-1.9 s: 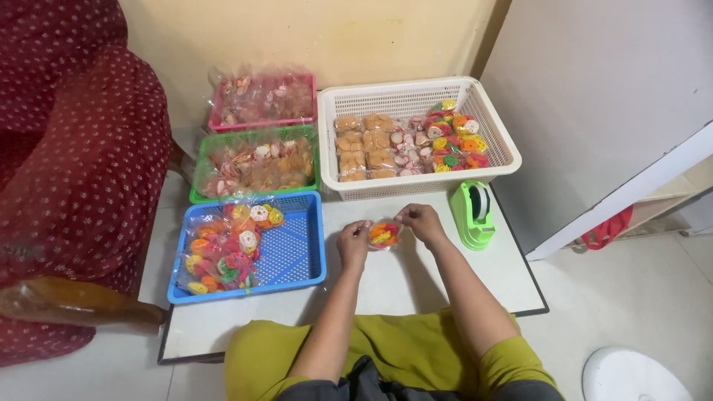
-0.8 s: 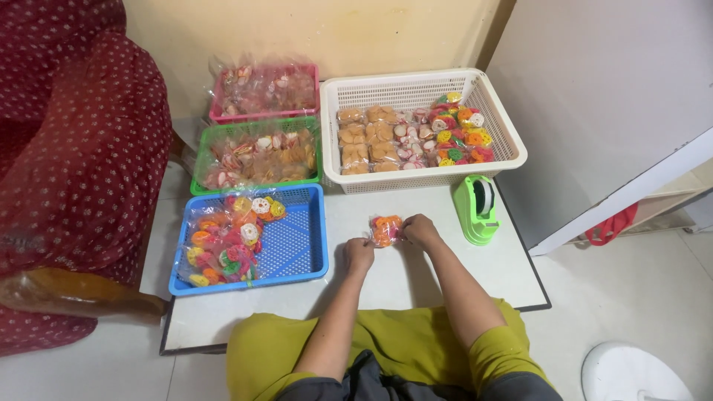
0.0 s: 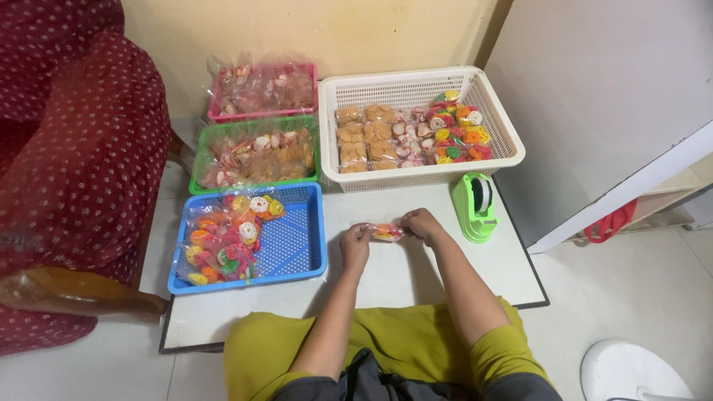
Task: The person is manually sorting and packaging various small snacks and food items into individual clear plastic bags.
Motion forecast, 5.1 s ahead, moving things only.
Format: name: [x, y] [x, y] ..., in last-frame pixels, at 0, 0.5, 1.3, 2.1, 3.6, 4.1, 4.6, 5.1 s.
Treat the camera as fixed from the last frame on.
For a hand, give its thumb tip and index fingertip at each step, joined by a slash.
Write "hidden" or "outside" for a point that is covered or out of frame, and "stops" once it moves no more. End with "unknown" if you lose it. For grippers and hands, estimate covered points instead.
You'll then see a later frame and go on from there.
right hand: [401, 224]/[401, 227] [402, 222]/[398, 223] [398, 223]/[394, 221] [402, 232]/[398, 224] [388, 222]/[382, 205] [382, 221]/[380, 203] [380, 222]/[378, 205] [381, 235]/[379, 223]

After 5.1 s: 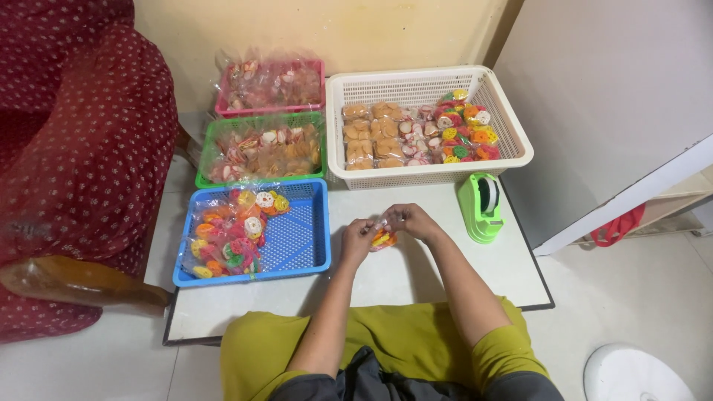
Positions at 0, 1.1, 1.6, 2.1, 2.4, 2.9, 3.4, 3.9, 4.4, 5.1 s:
right hand: [385, 232]/[382, 220] [386, 227]/[388, 221] [391, 226]/[390, 223] [385, 227]/[386, 221] [387, 221]/[388, 218] [387, 224]/[388, 221] [387, 220]/[386, 214] [393, 217]/[396, 209] [394, 217]/[390, 213] [387, 221]/[384, 214]

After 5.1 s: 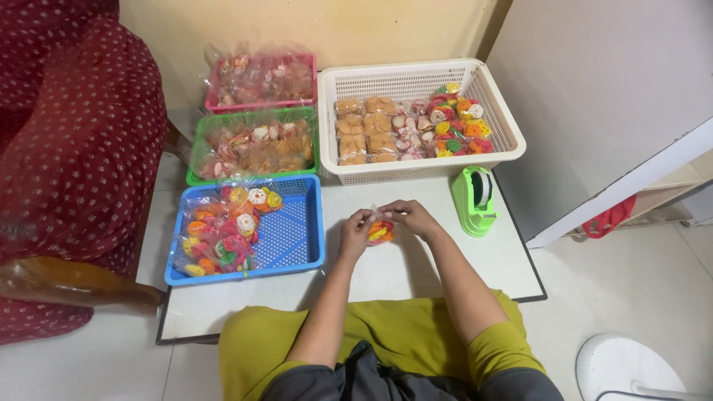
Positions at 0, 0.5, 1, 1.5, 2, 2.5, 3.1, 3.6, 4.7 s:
left hand: [374, 218]/[377, 218] [377, 217]/[378, 217] [379, 221]/[379, 218] [375, 223]/[371, 202] [376, 223]/[376, 220] [372, 222]/[374, 218] [375, 225]/[377, 221] stops
right hand: [384, 217]/[380, 210] [382, 228]/[381, 221] [382, 229]/[382, 221] [388, 222]/[386, 215] [388, 220]/[385, 211] [389, 226]/[388, 216] [399, 218]/[390, 216] [397, 217]/[392, 215] [389, 222]/[384, 215]

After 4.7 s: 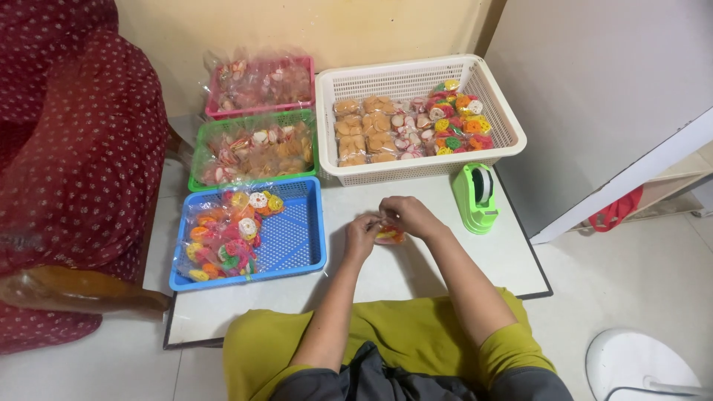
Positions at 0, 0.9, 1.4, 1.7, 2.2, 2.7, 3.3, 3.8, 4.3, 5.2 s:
small clear bag of colorful crackers: [389, 233] [387, 231] [387, 229] [387, 230] [384, 229] [386, 229] [387, 230] [389, 230] [388, 232] [376, 216]
left hand: [380, 228]/[382, 224] [375, 221]/[377, 219] [379, 220]/[379, 211] [377, 220]/[376, 209] [376, 219]/[378, 213] [376, 219]/[378, 212] [379, 226]/[378, 219] [382, 223]/[382, 217] [380, 221]/[380, 221] [374, 216]/[373, 209]

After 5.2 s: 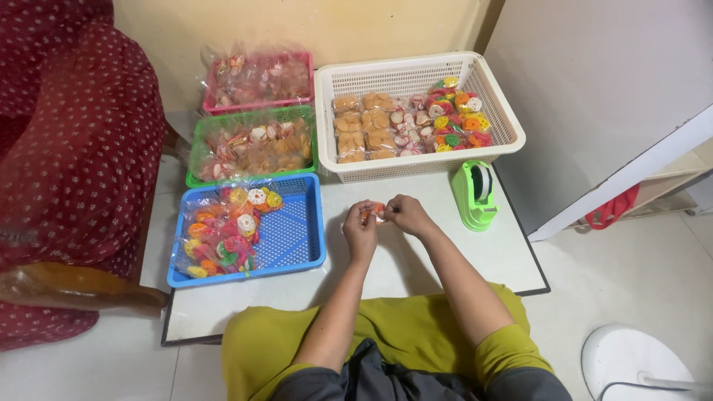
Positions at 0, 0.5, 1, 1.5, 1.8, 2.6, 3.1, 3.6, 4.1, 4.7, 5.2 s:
small clear bag of colorful crackers: [374, 213] [376, 208] [388, 211] [391, 203] [393, 205] [401, 212] stops
left hand: [373, 213]/[372, 206] [377, 214]/[377, 208] [387, 211]/[382, 198] [389, 218]/[388, 201] [387, 220]/[391, 201] [394, 223]/[399, 205] [398, 226]/[402, 207] stops
right hand: [383, 215]/[389, 223] [386, 220]/[393, 220] [390, 221]/[389, 185] [386, 211]/[395, 190] [384, 211]/[397, 191] [499, 203]/[505, 206] [491, 199]/[489, 203] [490, 208]/[490, 212] [495, 214]/[494, 221] [502, 195]/[502, 194] [405, 222]/[406, 173]

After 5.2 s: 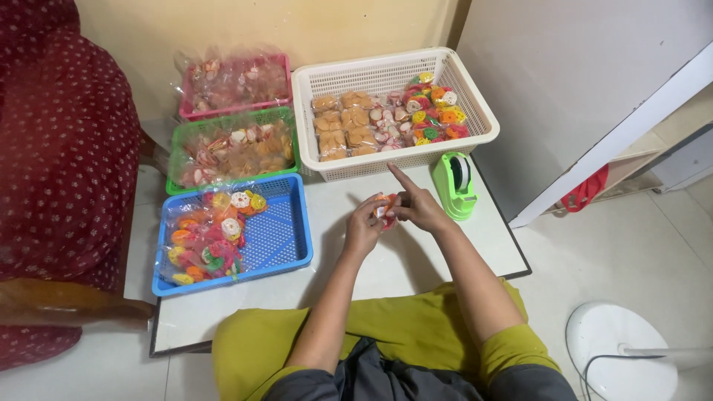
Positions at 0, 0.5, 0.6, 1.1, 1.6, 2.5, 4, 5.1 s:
small clear bag of colorful crackers: [387, 209] [385, 207] [385, 206] [381, 202] [389, 204] [369, 210] [368, 208] [461, 129]
left hand: [381, 223]/[390, 203] [381, 222]/[389, 204] [382, 223]/[388, 204] [380, 217]/[387, 199] [388, 215]/[388, 192] [361, 203]/[361, 199] [367, 198]/[347, 187] [452, 144]/[449, 133]
right hand: [390, 215]/[388, 166] [385, 218]/[383, 168] [386, 216]/[385, 168] [385, 212]/[393, 170] [387, 200]/[389, 183] [371, 201]/[369, 199] [373, 188]/[373, 191] [479, 138]/[476, 132]

